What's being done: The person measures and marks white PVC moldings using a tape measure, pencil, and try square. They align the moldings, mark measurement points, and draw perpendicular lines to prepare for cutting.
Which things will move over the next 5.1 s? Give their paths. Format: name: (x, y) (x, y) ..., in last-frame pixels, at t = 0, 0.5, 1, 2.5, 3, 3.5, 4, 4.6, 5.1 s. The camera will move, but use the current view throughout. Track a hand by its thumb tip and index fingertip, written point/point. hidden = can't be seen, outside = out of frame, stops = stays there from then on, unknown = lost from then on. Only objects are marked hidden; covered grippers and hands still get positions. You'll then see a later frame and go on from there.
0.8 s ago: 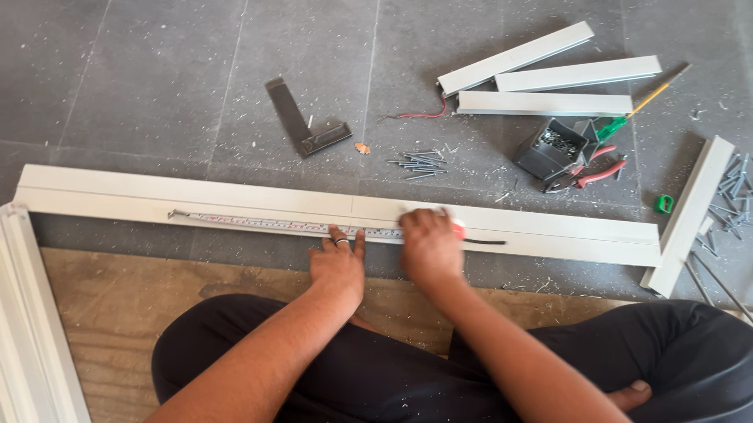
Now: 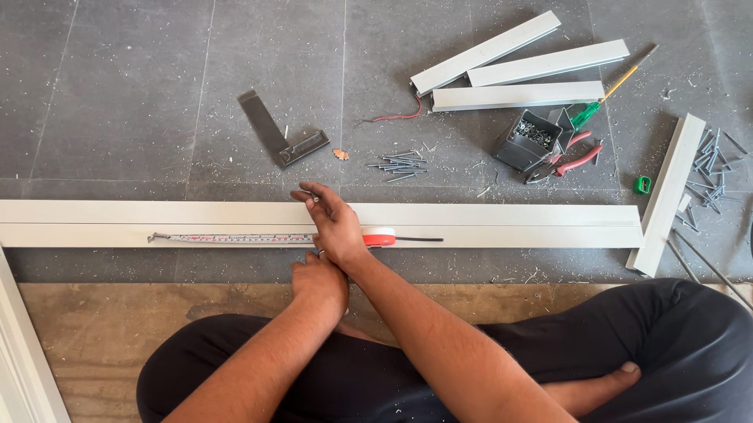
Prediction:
red and white tape measure: (376, 237) (459, 243) (474, 250) (450, 233) (466, 227) (451, 242) (417, 253) (430, 240) (497, 234)
short pencil: (309, 194) (400, 208) (423, 207) (405, 205) (418, 218) (414, 226) (365, 219) (429, 217) (474, 214)
left hand: (335, 305)/(331, 266) (333, 291)/(340, 237) (335, 292)/(342, 237) (343, 317)/(345, 239) (342, 318)/(344, 238) (343, 316)/(346, 237) (344, 315)/(346, 237) (383, 268)/(343, 232) (421, 240)/(352, 232)
right hand: (307, 203)/(301, 186) (399, 208)/(400, 206) (416, 204)/(421, 203) (406, 241)/(397, 212) (448, 251)/(421, 231) (429, 257)/(417, 236) (374, 247)/(371, 234) (432, 250)/(424, 228) (510, 236)/(495, 222)

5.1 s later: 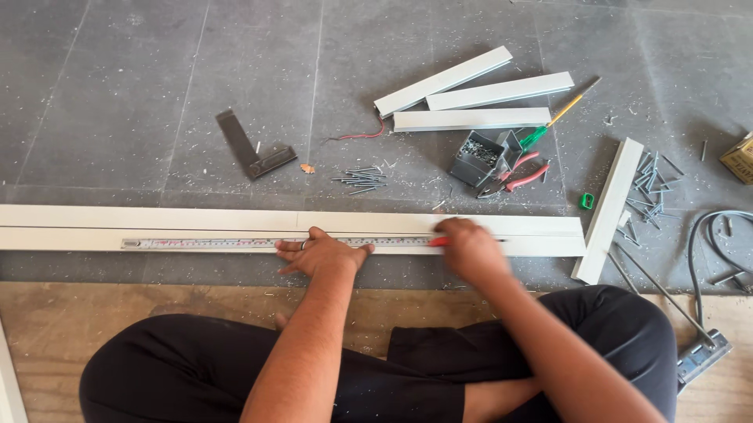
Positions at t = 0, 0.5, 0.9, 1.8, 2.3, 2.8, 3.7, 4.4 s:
red and white tape measure: (441, 241) (444, 243) (391, 243) (395, 244) (396, 244) (396, 242) (456, 226) (457, 228)
short pencil: (408, 218) (446, 216) (400, 215) hidden hidden (571, 195) stops
red-handled pliers: (512, 179) (512, 179) (512, 179) (510, 176) (511, 199) (376, 248) (421, 240) (412, 215)
right hand: (452, 243)/(439, 229) (454, 249)/(440, 232) (399, 255)/(398, 230) (534, 195)/(512, 162) (524, 218)/(546, 203) (377, 266)/(388, 274) (429, 225)/(404, 261) (394, 244)/(424, 229)

